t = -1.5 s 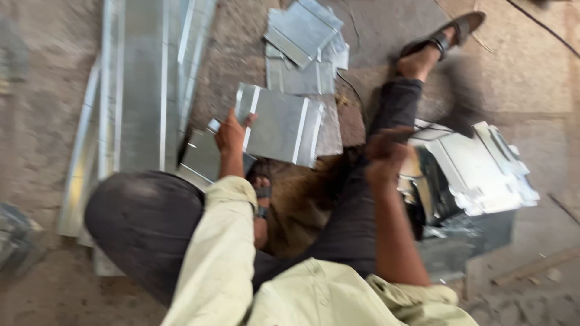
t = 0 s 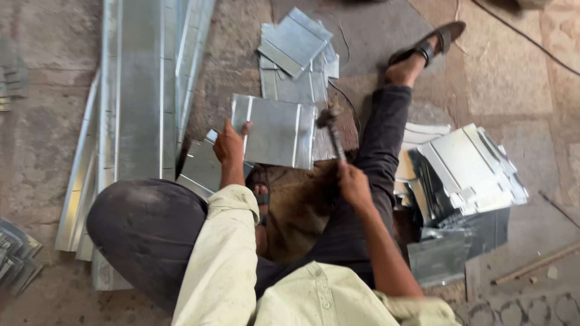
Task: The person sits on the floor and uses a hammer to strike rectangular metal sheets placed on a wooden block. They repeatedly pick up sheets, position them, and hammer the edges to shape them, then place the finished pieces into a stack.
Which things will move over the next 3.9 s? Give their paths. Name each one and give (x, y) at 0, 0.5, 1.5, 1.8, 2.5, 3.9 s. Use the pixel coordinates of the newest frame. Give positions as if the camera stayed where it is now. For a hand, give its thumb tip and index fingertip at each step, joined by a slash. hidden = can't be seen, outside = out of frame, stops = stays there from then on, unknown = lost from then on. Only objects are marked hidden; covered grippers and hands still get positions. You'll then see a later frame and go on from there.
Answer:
rectangular metal sheet: (273, 131) (276, 129) (272, 127) (270, 122) (267, 117) (268, 142)
hammer: (333, 134) (381, 139) (396, 114) (410, 177) (352, 158) (333, 128)
left hand: (251, 119)/(230, 120) (253, 121)/(232, 122) (249, 118)/(230, 123) (247, 115)/(227, 120) (243, 112)/(224, 119) (229, 128)/(227, 130)
right hand: (343, 161)/(340, 175) (368, 178)/(355, 178) (392, 179)/(373, 186) (376, 189)/(369, 180) (341, 184)/(338, 189) (341, 160)/(341, 169)

